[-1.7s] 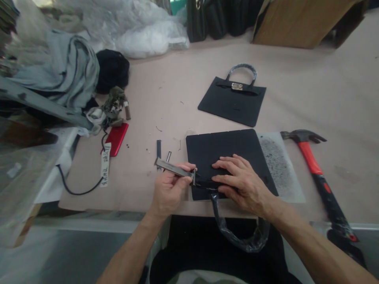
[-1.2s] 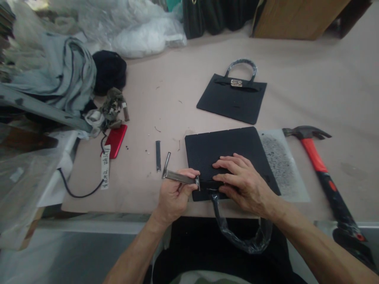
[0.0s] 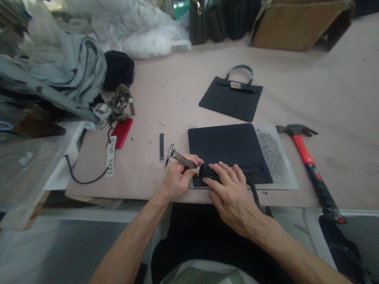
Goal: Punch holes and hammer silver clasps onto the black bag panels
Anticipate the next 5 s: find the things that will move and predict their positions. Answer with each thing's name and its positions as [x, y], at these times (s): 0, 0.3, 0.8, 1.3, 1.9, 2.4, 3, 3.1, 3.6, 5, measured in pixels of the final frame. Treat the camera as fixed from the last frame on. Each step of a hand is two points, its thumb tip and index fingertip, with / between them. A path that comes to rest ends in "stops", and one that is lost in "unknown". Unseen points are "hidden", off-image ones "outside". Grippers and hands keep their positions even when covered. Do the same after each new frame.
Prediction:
flat metal punch tool with white strip: [185, 161] [185, 161] [187, 154] [187, 158] [183, 176] [184, 178] [185, 179] [188, 183] [184, 185] [193, 169]
left hand: [197, 168]/[200, 166] [197, 168]/[199, 166] [198, 164]/[199, 163] [198, 166]/[201, 164] [197, 175]/[198, 173] [197, 175]/[199, 174] [197, 176]/[200, 175] [197, 178]/[201, 177] [195, 178]/[198, 176] [202, 173]/[205, 171]
right hand: [213, 189]/[202, 181] [213, 188]/[202, 180] [213, 188]/[201, 180] [211, 189]/[201, 180] [210, 192]/[201, 179] [211, 192]/[200, 180] [217, 194]/[203, 186] [220, 183]/[208, 177] [201, 164]/[205, 161] [206, 154]/[206, 153]

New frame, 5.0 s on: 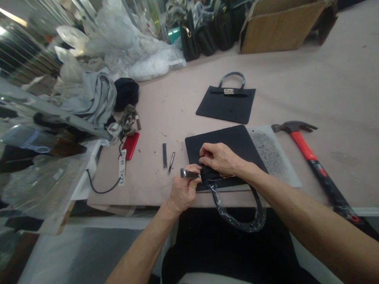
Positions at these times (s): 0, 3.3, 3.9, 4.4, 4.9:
flat metal punch tool with white strip: [190, 174] [160, 157] [154, 168] [167, 174] [176, 173]
left hand: [198, 176]/[201, 174] [167, 155]/[165, 158] [161, 173]/[159, 171] [179, 175]/[176, 172] [189, 172]/[182, 175]
right hand: [202, 158]/[202, 158] [222, 181]/[217, 172] stops

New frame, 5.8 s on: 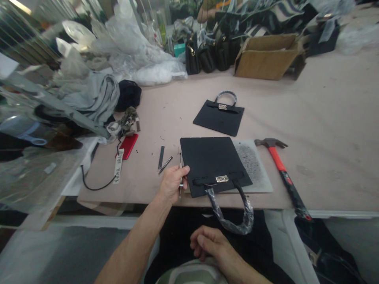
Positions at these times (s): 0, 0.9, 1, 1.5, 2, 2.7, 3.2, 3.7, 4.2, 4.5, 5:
black bag panel with handle and clasp: [213, 165] [222, 172] [226, 174] [224, 173] [222, 173] stops
flat metal punch tool with white strip: [181, 175] [183, 201] [184, 201] [184, 208] [184, 209] [169, 179] [183, 179] [183, 183] [176, 184] [177, 184] [178, 181]
left hand: [193, 166]/[187, 174] [198, 179]/[190, 191] [198, 181]/[191, 194] [195, 182]/[190, 198] [196, 184]/[192, 198] [182, 183]/[174, 176] [195, 185]/[189, 177] [193, 190]/[192, 181] [189, 189]/[189, 185] stops
right hand: [198, 237]/[193, 244] [203, 202]/[197, 198] [206, 202]/[201, 190] [204, 205]/[200, 190] unknown

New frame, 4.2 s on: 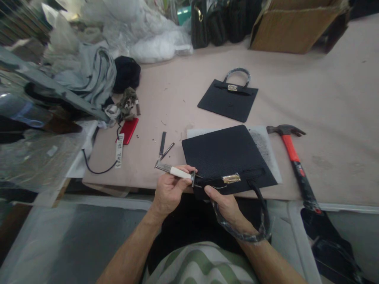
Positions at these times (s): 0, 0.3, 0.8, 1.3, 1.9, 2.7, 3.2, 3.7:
black bag panel with handle and clasp: [226, 161] [227, 160] [228, 159] [227, 162] [226, 161] [229, 150] [222, 150] [221, 154]
flat metal punch tool with white strip: [177, 172] [178, 172] [180, 168] [181, 161] [179, 167] [188, 152] [192, 153] [196, 161]
left hand: [191, 177]/[191, 173] [191, 178]/[192, 175] [193, 177]/[193, 173] [196, 169]/[194, 167] [192, 176]/[193, 172] [197, 161]/[200, 157] [198, 162]/[201, 158] [200, 167]/[203, 164]
right hand: [206, 185]/[204, 170] [205, 186]/[203, 174] [204, 186]/[201, 172] [204, 189]/[200, 172] [201, 194]/[203, 192] [200, 179]/[205, 180] [206, 180]/[203, 183] [225, 209]/[222, 212]

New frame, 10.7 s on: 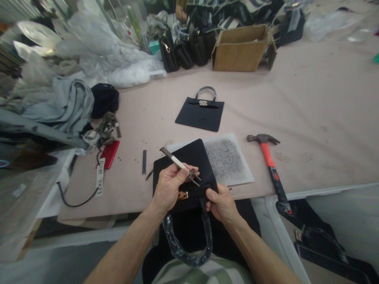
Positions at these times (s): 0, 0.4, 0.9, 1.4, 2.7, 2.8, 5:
black bag panel with handle and clasp: [185, 175] [183, 178] [184, 183] [181, 186] [177, 168] stops
flat metal punch tool with white strip: [178, 163] [182, 166] [183, 165] [183, 167] [194, 167] [194, 170] [201, 170]
claw hammer with red and black handle: [272, 168] [272, 168] [272, 168] [272, 168] [272, 168] [272, 168] [278, 182]
left hand: [191, 167]/[193, 169] [195, 174]/[196, 172] [195, 173]/[197, 173] [195, 174]/[198, 175] [197, 174]/[201, 172] [197, 175]/[199, 173] [198, 179]/[201, 180]
right hand: [206, 190]/[204, 194] [205, 190]/[203, 195] [202, 205]/[202, 204] [202, 204]/[202, 207] [199, 189]/[198, 189] [199, 191]/[199, 191] [258, 187]/[267, 196]

